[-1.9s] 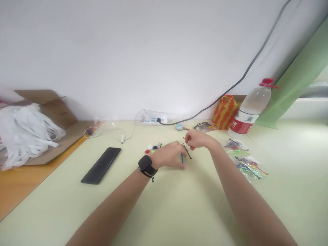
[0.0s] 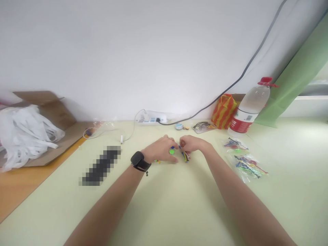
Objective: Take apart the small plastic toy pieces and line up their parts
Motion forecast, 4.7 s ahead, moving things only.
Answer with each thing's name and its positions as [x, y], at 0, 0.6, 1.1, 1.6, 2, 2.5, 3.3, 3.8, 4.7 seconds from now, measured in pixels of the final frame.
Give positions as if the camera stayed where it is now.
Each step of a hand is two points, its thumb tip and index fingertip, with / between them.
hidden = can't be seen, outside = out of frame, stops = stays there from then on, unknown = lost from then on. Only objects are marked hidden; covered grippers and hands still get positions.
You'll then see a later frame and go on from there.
clear plastic toy bag: [234, 145] [234, 145] [234, 145] [234, 145] [234, 145] [217, 144] [200, 137] [210, 123] hidden
bunch of colored plastic sticks: [183, 154] [176, 154] [171, 156] [171, 155] [173, 157] stops
group of colored plastic discs: [172, 150] [169, 152] [166, 153] [167, 150] [166, 156] stops
left hand: [178, 162]/[179, 153] [164, 161]/[169, 150] [163, 158]/[167, 148] [169, 161]/[167, 151] [173, 150]/[175, 144] [179, 158]/[173, 161] [181, 154]/[182, 147] [185, 156]/[186, 143] [177, 163]/[179, 160]
right hand: [184, 153]/[182, 149] [176, 153]/[174, 150] [171, 152]/[168, 148] [171, 151]/[168, 146] [208, 134]/[207, 134] [214, 141]/[213, 138] [203, 131]/[202, 131] [216, 114]/[210, 111] [184, 147]/[181, 146]

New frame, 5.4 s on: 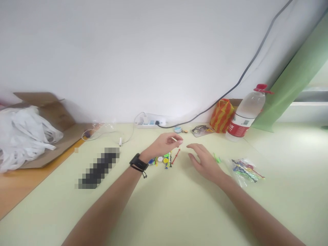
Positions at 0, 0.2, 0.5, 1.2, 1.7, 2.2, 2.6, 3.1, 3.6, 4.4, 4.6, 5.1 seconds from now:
white plastic disc: hidden hidden hidden [184, 153] [180, 152] [176, 152] stops
blue plastic disc: [188, 149] [188, 149] hidden hidden hidden hidden [190, 153] [187, 158] [185, 163] [183, 155] stops
white plastic stick: [175, 139] [174, 141] [175, 143] [188, 155] [188, 154] [192, 152] stops
blue plastic stick: hidden [199, 151] hidden hidden hidden [200, 146] [190, 155] [192, 154] [193, 153] [191, 151] [191, 151] [194, 153]
black plastic stick: hidden [201, 160] hidden hidden hidden hidden hidden hidden hidden hidden hidden [210, 164]
left hand: [183, 142]/[183, 142] [181, 143]/[180, 142] [184, 145]/[182, 145] [187, 158]/[189, 157] [181, 158]/[179, 159] [179, 146]/[181, 146] [192, 158]/[197, 154] [187, 161]/[190, 164] [188, 168]/[189, 170] [183, 155]/[185, 155] [182, 165]/[185, 161] [180, 163]/[184, 155]
right hand: [192, 155]/[186, 150] [182, 166]/[175, 158] [187, 157]/[185, 148] [191, 159]/[189, 157] [194, 155]/[193, 149] [202, 148]/[201, 150] [192, 155]/[193, 152] [190, 161]/[188, 159] [194, 158]/[192, 150] [196, 155]/[193, 156] [197, 154]/[194, 155] [209, 158]/[211, 160]

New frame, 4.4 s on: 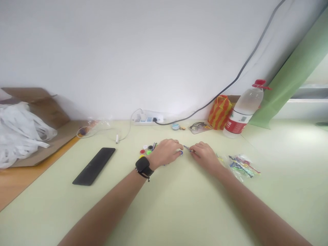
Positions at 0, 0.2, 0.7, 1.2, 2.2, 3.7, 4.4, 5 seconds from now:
black plastic disc: hidden hidden hidden hidden [182, 169] [176, 158] [175, 154] [175, 154]
black plastic stick: hidden hidden [208, 161] [209, 165] [184, 168] [193, 152] stops
left hand: [181, 152]/[183, 152] [180, 162]/[182, 158] [177, 160]/[182, 152] [194, 184]/[197, 179] [181, 174]/[185, 169] [180, 175]/[182, 163] [177, 170]/[178, 156] [177, 169]/[180, 153]
right hand: [194, 152]/[191, 152] [195, 151]/[192, 151] [207, 154]/[209, 157] [211, 162]/[209, 165] [184, 168]/[184, 168] [193, 165]/[193, 164] [206, 154]/[202, 150] [210, 148]/[207, 150]

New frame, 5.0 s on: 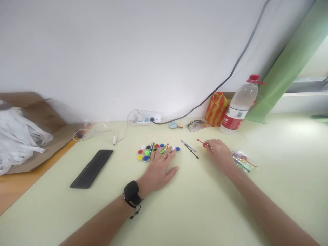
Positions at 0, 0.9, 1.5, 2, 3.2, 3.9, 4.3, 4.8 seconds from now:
red plastic disc: [206, 145] [180, 166] [178, 164] [177, 152] stops
yellow plastic disc: [208, 153] [208, 153] hidden hidden [196, 152] [179, 175] hidden hidden
red plastic stick: [203, 143] [180, 163] [187, 154] [186, 149] stops
yellow plastic stick: [205, 152] [205, 152] hidden hidden [196, 151] [184, 161] [187, 158] [181, 160]
left hand: [175, 168]/[177, 151] [181, 176]/[186, 175] [179, 170]/[182, 170] [182, 176]/[186, 163] [180, 171]/[184, 159] [180, 178]/[179, 178] [176, 168]/[180, 168] [174, 168]/[178, 164]
right hand: [208, 146]/[205, 148] [185, 171]/[180, 168] [191, 162]/[189, 162] [190, 163]/[186, 157] [196, 153]/[197, 155] [187, 166]/[182, 165] [190, 163]/[184, 156] [187, 167]/[180, 157]

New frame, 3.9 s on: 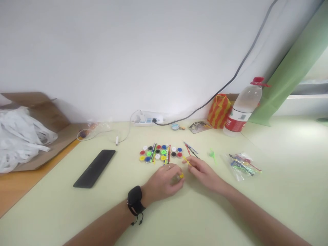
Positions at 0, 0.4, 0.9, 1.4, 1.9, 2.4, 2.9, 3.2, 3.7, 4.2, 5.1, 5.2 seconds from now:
yellow plastic disc: [181, 176] hidden hidden hidden hidden hidden [174, 159] stops
green plastic disc: [211, 154] [211, 154] [211, 154] [211, 154] [211, 154] [211, 154] [211, 154] [211, 152] [210, 150] [183, 170] [182, 171] [184, 173]
black plastic stick: [193, 153] [193, 153] [193, 153] [192, 153] [191, 152] [187, 148] [189, 151] stops
yellow plastic stick: [187, 163] [189, 160] [183, 162] [184, 157] [185, 153] [185, 148] [187, 153] stops
green plastic stick: [214, 159] [214, 159] [214, 159] [214, 159] [214, 159] [214, 159] [208, 153] [205, 150] [207, 151] [187, 176] [193, 156] [195, 154]
left hand: [182, 179]/[181, 180] [178, 170]/[182, 169] [176, 169]/[180, 166] [175, 168]/[177, 163] [175, 169]/[177, 161] [181, 174]/[187, 159] [174, 166]/[176, 159] [174, 166]/[176, 159] [178, 170]/[182, 160] [181, 175]/[187, 170] [183, 176]/[182, 179] [184, 176]/[184, 178]
right hand: [189, 168]/[184, 167] [192, 164]/[186, 158] [189, 169]/[182, 158] [189, 168]/[183, 155] [190, 167]/[183, 155] [188, 167]/[184, 154] [206, 152]/[206, 147] [210, 153]/[208, 152] [209, 154]/[210, 154] [183, 167]/[184, 168] [192, 157]/[188, 153] [193, 156]/[191, 153]

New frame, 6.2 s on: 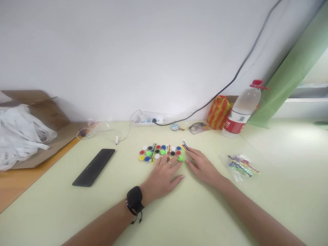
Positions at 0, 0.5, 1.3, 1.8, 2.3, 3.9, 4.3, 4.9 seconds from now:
clear plastic toy bag: [241, 166] [241, 166] [241, 166] [241, 166] [241, 166] [241, 166] [225, 157] [211, 140]
bunch of colored plastic sticks: [169, 150] [169, 150] [169, 150] [164, 155] [165, 155] stops
bunch of colored plastic sticks: [153, 152] [153, 152] [151, 154] [149, 154] [151, 151] [150, 159] stops
white plastic stick: [186, 144] [186, 149] hidden hidden hidden [186, 155] stops
blue plastic stick: [186, 146] [186, 152] hidden hidden hidden [185, 155] stops
left hand: [182, 176]/[185, 164] [180, 175]/[185, 164] [160, 152]/[160, 142] [159, 153]/[160, 143] [162, 157]/[165, 146] [154, 154]/[157, 144] [155, 149]/[157, 138] [188, 144]/[186, 140]
right hand: [188, 161]/[184, 151] [187, 167]/[182, 159] [183, 163]/[180, 152] [171, 160]/[169, 146] [171, 160]/[168, 147] [234, 142]/[244, 148] [231, 152]/[243, 159] [211, 132]/[226, 132]

